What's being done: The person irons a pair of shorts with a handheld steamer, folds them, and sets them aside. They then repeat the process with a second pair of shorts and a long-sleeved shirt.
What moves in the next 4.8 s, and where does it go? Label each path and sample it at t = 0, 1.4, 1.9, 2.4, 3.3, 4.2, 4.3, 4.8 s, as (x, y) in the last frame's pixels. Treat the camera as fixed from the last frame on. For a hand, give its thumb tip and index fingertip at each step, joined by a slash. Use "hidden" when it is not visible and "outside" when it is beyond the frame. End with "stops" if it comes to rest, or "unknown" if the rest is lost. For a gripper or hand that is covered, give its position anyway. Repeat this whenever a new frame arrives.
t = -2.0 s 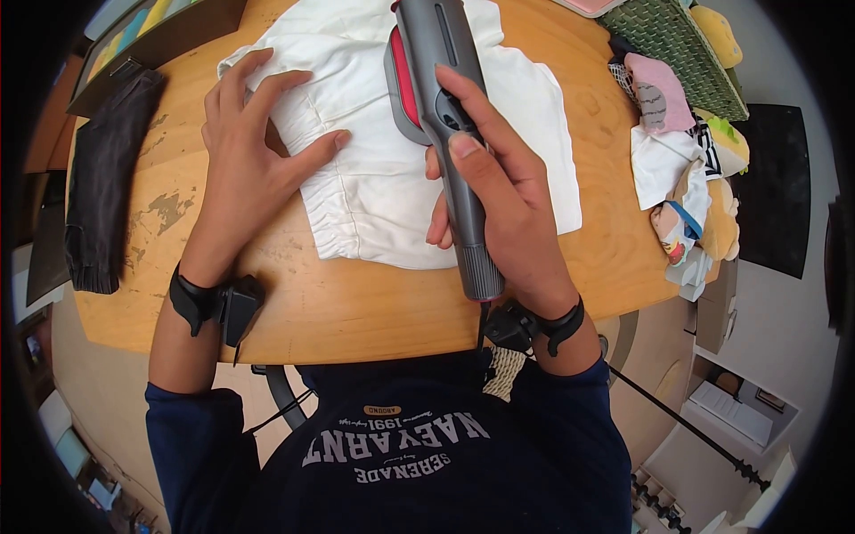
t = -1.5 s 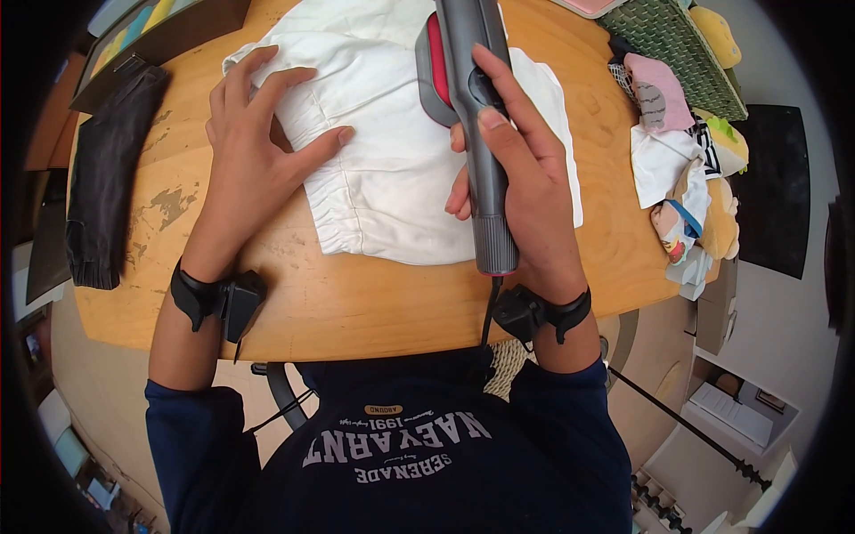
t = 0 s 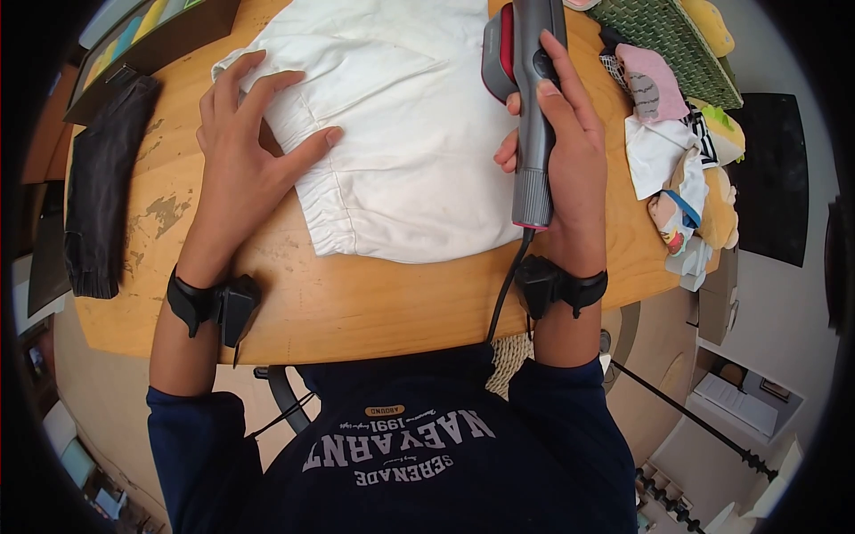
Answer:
white shorts with navy stripes: hidden (403, 111) (399, 109) (415, 126) (411, 168) stops
gray and red handheld steamer: (534, 73) hidden (556, 72) (559, 72) (400, 123) (429, 119) (441, 111) (466, 103)

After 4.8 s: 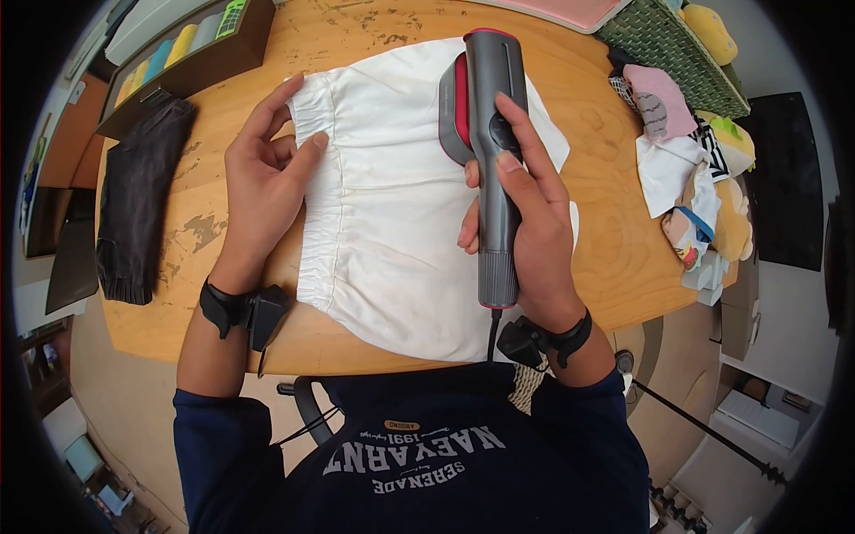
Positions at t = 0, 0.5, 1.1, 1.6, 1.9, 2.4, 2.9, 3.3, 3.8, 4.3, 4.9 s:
white shorts with navy stripes: (430, 195) (429, 194) (427, 192) (423, 192) (419, 191) (410, 191) (407, 189) (405, 189) (403, 186) (405, 189) (384, 187)
gray and red handheld steamer: (482, 137) (503, 130) (528, 122) (540, 123) (547, 123) (439, 142) (407, 174) (440, 158) (493, 159) (558, 166) (315, 73)
left hand: (319, 136)/(302, 78) (316, 134)/(296, 77) (314, 134)/(296, 78) (306, 134)/(289, 79) (301, 132)/(285, 80) (295, 128)/(279, 79) (295, 128)/(280, 80) (290, 125)/(272, 78) (288, 126)/(269, 79) (291, 128)/(271, 79) (292, 132)/(261, 84)

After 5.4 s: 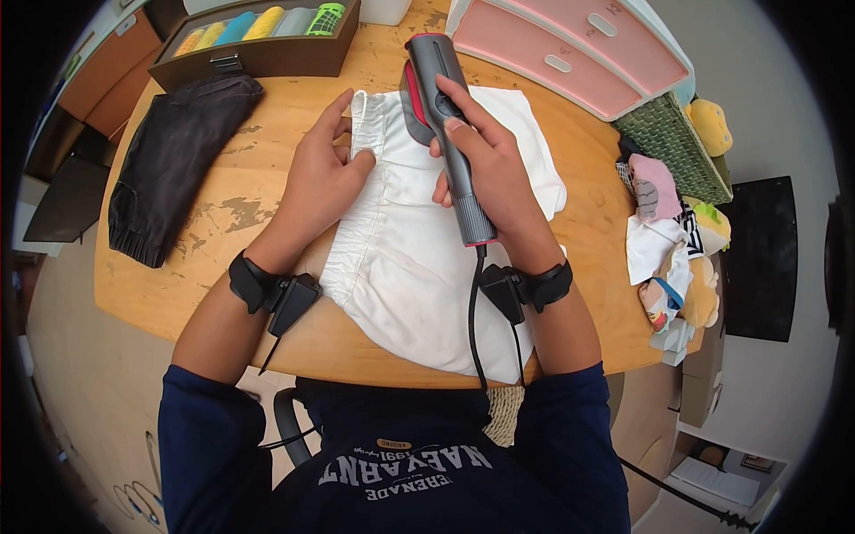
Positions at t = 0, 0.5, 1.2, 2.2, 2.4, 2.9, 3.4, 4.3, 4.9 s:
white shorts with navy stripes: (438, 220) (443, 221) (444, 220) (466, 230) (466, 231) stops
gray and red handheld steamer: (444, 113) (495, 113) (551, 139) (461, 167) (459, 165) (450, 190) (431, 215) stops
left hand: (365, 153)/(349, 95) (365, 152)/(351, 94) (366, 157)/(357, 97) (390, 169)/(379, 105) (385, 177)/(381, 109) (370, 140)/(379, 112) (382, 132)/(381, 112) stops
right hand: (452, 124)/(437, 87) (506, 121)/(494, 85) (576, 156)/(568, 118) (490, 196)/(469, 144) (486, 193)/(465, 141) (481, 212)/(456, 161) (432, 281)/(430, 197) (419, 284)/(413, 206) (417, 284)/(417, 200)

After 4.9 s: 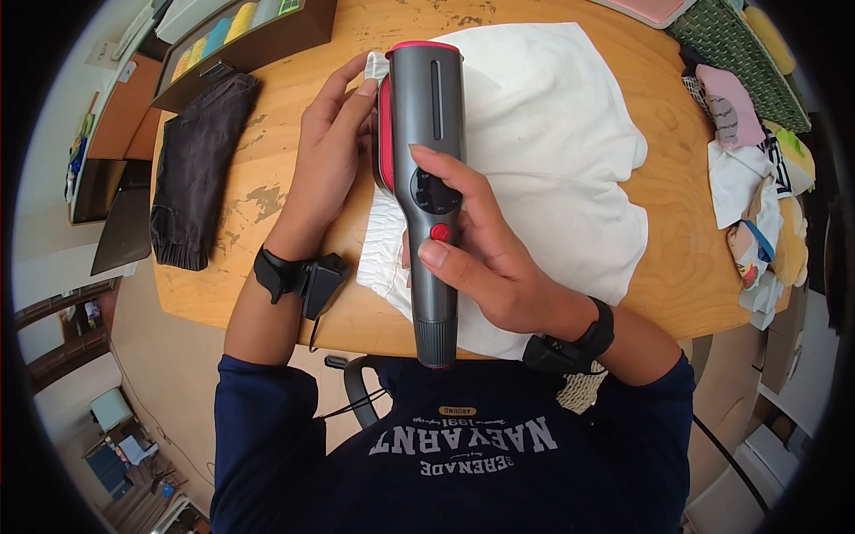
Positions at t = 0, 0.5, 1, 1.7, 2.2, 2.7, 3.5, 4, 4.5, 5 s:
gray and red handheld steamer: (429, 170) (429, 169) (429, 169) (422, 183) (387, 260) (380, 280) (377, 294) stops
left hand: (368, 84)/(375, 60) (369, 85)/(376, 60) (369, 85)/(375, 61) (370, 84)/(372, 60) (371, 83)/(368, 61) (379, 88)/(367, 68) (383, 90)/(374, 67) stops
right hand: (426, 254)/(415, 151) (427, 254)/(417, 149) (427, 254)/(416, 149) (434, 250)/(396, 175) (414, 333)/(364, 309) (417, 351)/(376, 346) (427, 352)/(394, 357) stops

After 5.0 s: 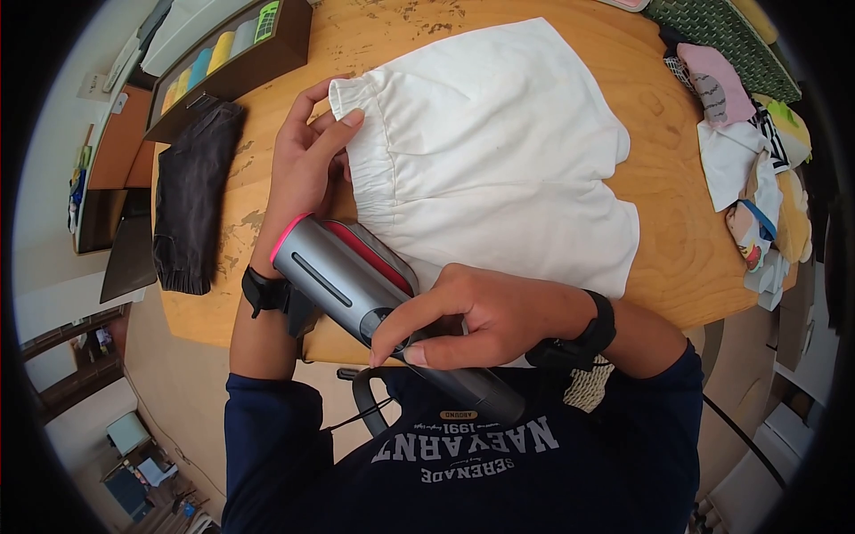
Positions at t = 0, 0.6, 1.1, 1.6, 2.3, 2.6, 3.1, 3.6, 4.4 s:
white shorts with navy stripes: (492, 187) (487, 184) (476, 179) (459, 168) (433, 161) (436, 162) (436, 159) (388, 37) outside
gray and red handheld steamer: (363, 304) (389, 275) (454, 163) (558, 67) (689, 130) (686, 140) (682, 144) (696, 155) (696, 155)
left hand: (359, 110)/(346, 84) (364, 114)/(347, 80) (334, 110)/(317, 79) (306, 100)/(286, 79) (307, 101)/(288, 76) (312, 100)/(296, 76) (315, 96)/(297, 70) unknown
right hand: (415, 358)/(381, 362) (451, 329)/(404, 334) (531, 203)/(455, 179) (618, 68)/(569, 25) (723, 162)/(710, 118) (714, 166)/(690, 144) (689, 171)/(701, 157) unknown

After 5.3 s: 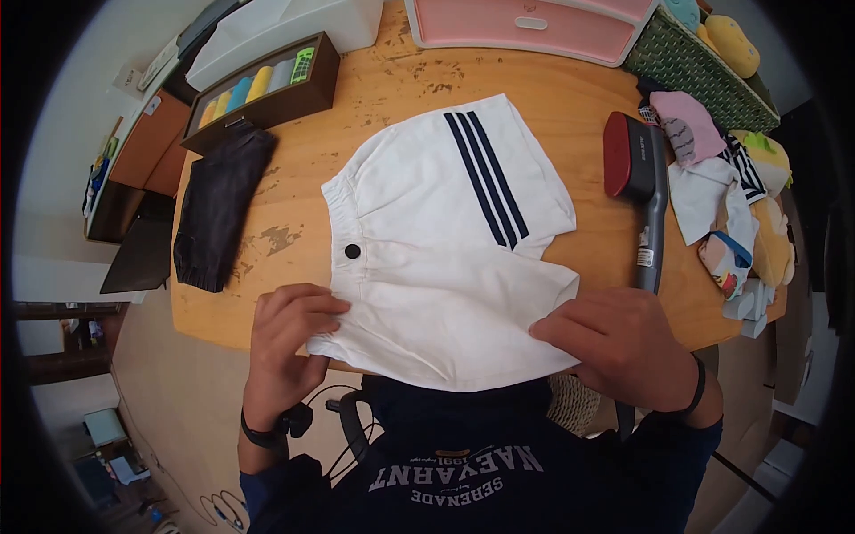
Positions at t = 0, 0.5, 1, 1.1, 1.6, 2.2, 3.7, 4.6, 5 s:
white shorts with navy stripes: (448, 254) (433, 187) (435, 180) (434, 180) (416, 192) (432, 229) (427, 254) (424, 267) (422, 294)
left hand: (325, 335)/(323, 323) (311, 211)/(304, 209) (328, 177)/(326, 178) (328, 180)/(325, 180) (318, 204)/(312, 205) (387, 325)/(366, 287) (402, 244)/(394, 228) (475, 360)/(460, 319) (440, 371)/(438, 335)
right hand: (571, 341)/(550, 329) (503, 116)/(503, 98) (489, 116)/(484, 91) (490, 123)/(482, 89) (516, 242)/(501, 196) (514, 282)/(495, 254) (475, 266)/(482, 195) (478, 288)/(525, 259) (481, 373)/(470, 321)

